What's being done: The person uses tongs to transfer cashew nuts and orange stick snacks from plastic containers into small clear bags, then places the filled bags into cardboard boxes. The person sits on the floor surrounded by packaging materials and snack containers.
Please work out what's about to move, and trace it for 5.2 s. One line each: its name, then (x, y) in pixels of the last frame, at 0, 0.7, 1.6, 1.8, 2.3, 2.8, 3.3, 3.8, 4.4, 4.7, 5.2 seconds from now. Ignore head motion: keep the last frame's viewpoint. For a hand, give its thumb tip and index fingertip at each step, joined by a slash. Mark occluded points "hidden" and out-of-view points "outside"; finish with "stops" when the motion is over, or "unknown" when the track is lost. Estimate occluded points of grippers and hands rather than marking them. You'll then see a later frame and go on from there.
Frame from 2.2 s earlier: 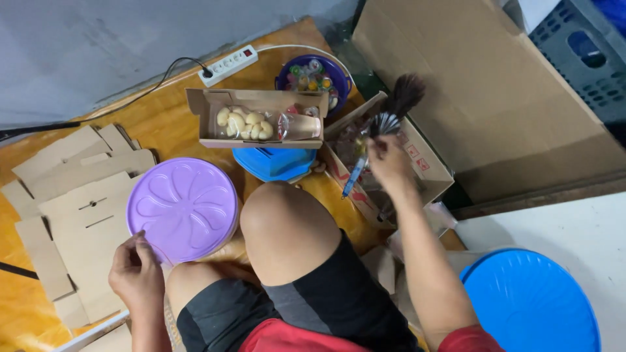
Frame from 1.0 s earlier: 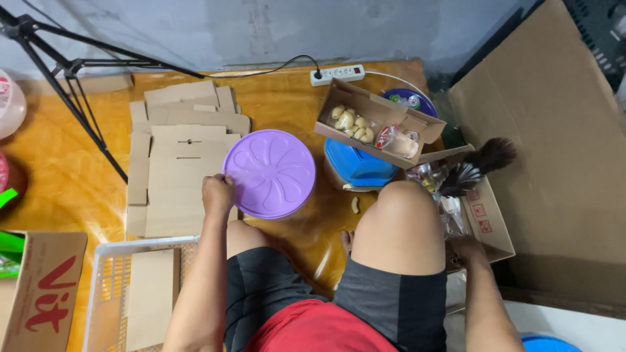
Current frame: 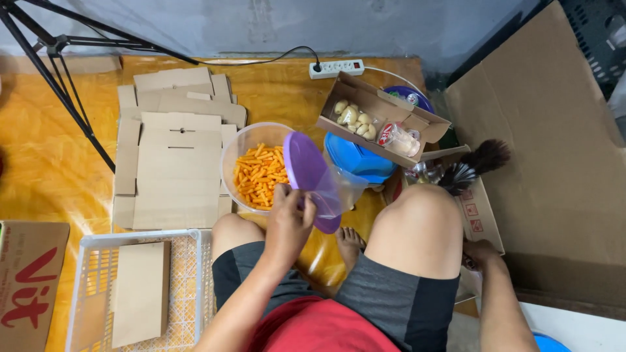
small clear plastic bag: (335, 194) (350, 191) (264, 173) (254, 163) (248, 161) (256, 162) stops
metal tongs: hidden hidden (566, 179) (462, 142) (314, 175) (309, 171) (308, 165) (306, 171) (309, 165) (308, 157) (303, 168)
left hand: (307, 201)/(306, 199) (334, 186)/(328, 188) (239, 180)/(237, 171) (232, 172)/(235, 167) (236, 161)/(231, 159) (243, 162)/(241, 163) stops
right hand: (451, 246)/(461, 256) (488, 261)/(492, 266) (570, 218)/(562, 217) (488, 216)/(498, 177) (341, 191)/(341, 172) (324, 182)/(322, 169) (322, 169)/(320, 166) (319, 180)/(324, 171) (324, 172)/(326, 168) (328, 165)/(331, 157) (314, 176)/(319, 172)

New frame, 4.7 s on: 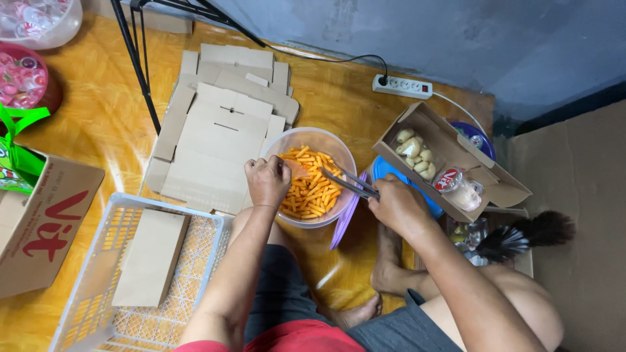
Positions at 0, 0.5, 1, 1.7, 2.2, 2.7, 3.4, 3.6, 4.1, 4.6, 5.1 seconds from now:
metal tongs: (352, 184) (343, 191) (348, 172) (337, 184) (354, 175) (342, 179) (335, 176) (334, 183) (337, 184) (326, 176) (356, 186)
right hand: (372, 200)/(376, 191) (352, 205)/(357, 200) (374, 191)/(374, 179) (361, 208)/(361, 190) (372, 196)/(384, 185) (350, 195)/(358, 189) (367, 195)/(363, 181) (367, 203)/(363, 190) (360, 209)/(360, 190) (342, 198)/(344, 184) (378, 208)/(387, 194)

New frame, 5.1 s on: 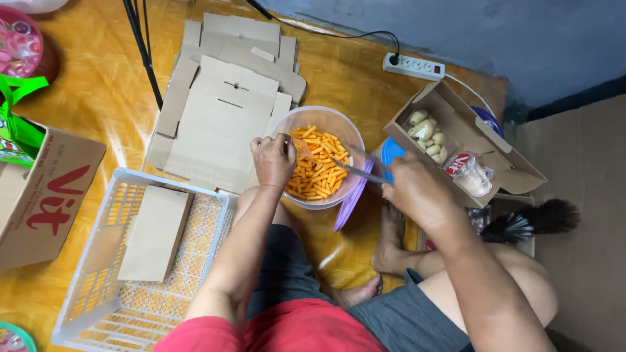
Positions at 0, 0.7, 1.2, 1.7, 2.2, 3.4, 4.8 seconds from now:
metal tongs: (366, 166) (360, 173) (351, 170) (360, 157) (356, 159) (344, 177) (365, 166)
right hand: (388, 189)/(398, 175) (378, 184)/(376, 179) (370, 182)/(367, 179) (387, 173)/(388, 161) (383, 176)/(383, 161) (366, 178)/(361, 178) (398, 180)/(399, 170)

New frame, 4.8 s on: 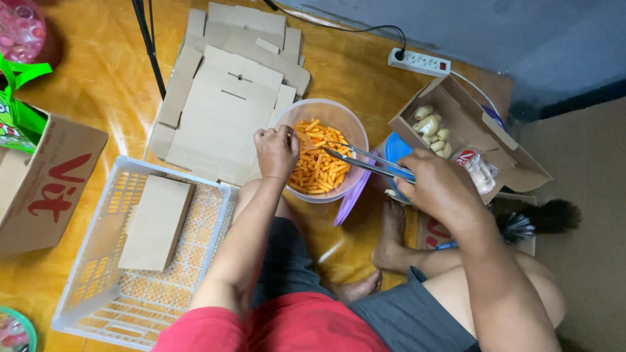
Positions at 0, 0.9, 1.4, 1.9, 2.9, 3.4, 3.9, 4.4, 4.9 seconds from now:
metal tongs: (368, 161) (344, 174) (366, 156) (348, 155) (363, 156) (346, 159) (344, 158) (369, 157) (350, 158)
right hand: (400, 176)/(401, 166) (358, 182)/(364, 182) (391, 168)/(395, 162) (378, 179)/(378, 164) (388, 179)/(393, 163) (365, 167)/(361, 168) (365, 165)/(361, 168) (393, 178)/(398, 169) (378, 186)/(380, 177)

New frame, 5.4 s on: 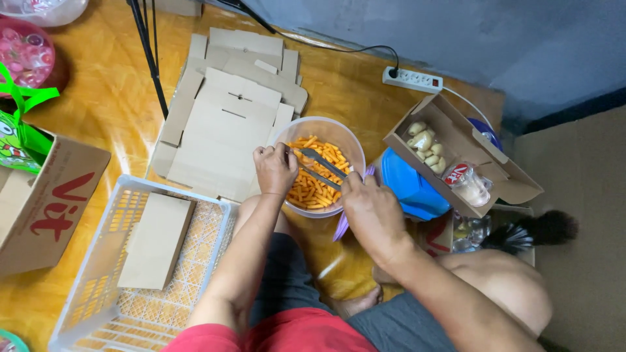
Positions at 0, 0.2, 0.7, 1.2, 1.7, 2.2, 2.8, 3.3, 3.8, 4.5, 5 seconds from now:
metal tongs: (331, 172) (341, 171) (344, 187) (346, 188) (348, 185) (358, 184) (351, 173) (360, 160) (340, 174) (358, 158) (343, 167)
right hand: (352, 194)/(349, 187) (362, 198)/(367, 185) (359, 198)/(360, 192) (365, 194)/(364, 194) (367, 196)/(369, 189) (380, 194)/(383, 189) (379, 195)/(380, 183) (385, 183)/(390, 169) (354, 190)/(361, 181) (378, 172)/(381, 164) (372, 189)/(372, 174)

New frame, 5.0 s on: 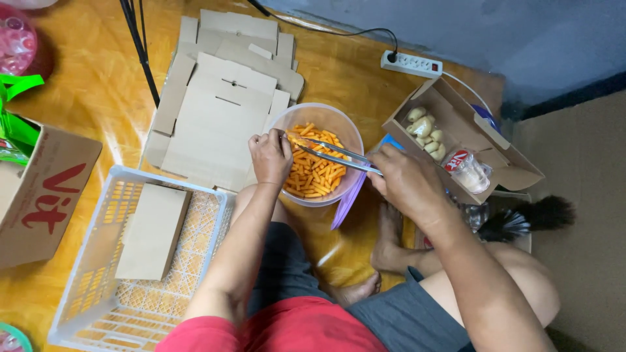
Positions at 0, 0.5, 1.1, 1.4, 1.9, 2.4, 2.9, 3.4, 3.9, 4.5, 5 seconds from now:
small clear plastic bag: (297, 145) (298, 145) (313, 154) (321, 143) (322, 128) (295, 140) (288, 141) (290, 146) stops
metal tongs: (340, 155) (355, 144) (377, 123) (389, 82) (410, 60) (343, 155) (340, 152) (342, 148) (354, 162) (333, 164) (347, 156)
left hand: (284, 136)/(281, 138) (284, 136)/(282, 138) (296, 143)/(297, 145) (298, 126)/(299, 129) (299, 112)/(302, 111) (267, 133)/(269, 131) (264, 136)/(266, 134) (272, 142)/(273, 142) (276, 144)/(277, 144) (282, 147)/(279, 148) (276, 142)/(275, 143)
right hand: (370, 178)/(370, 163) (381, 167)/(386, 148) (397, 152)/(403, 129) (418, 127)/(420, 115) (436, 128)/(433, 123) (359, 170)/(362, 163) (354, 157)/(351, 156) (363, 163)/(366, 161) (388, 180)/(383, 166) (367, 180)/(358, 177) (374, 183)/(377, 158)

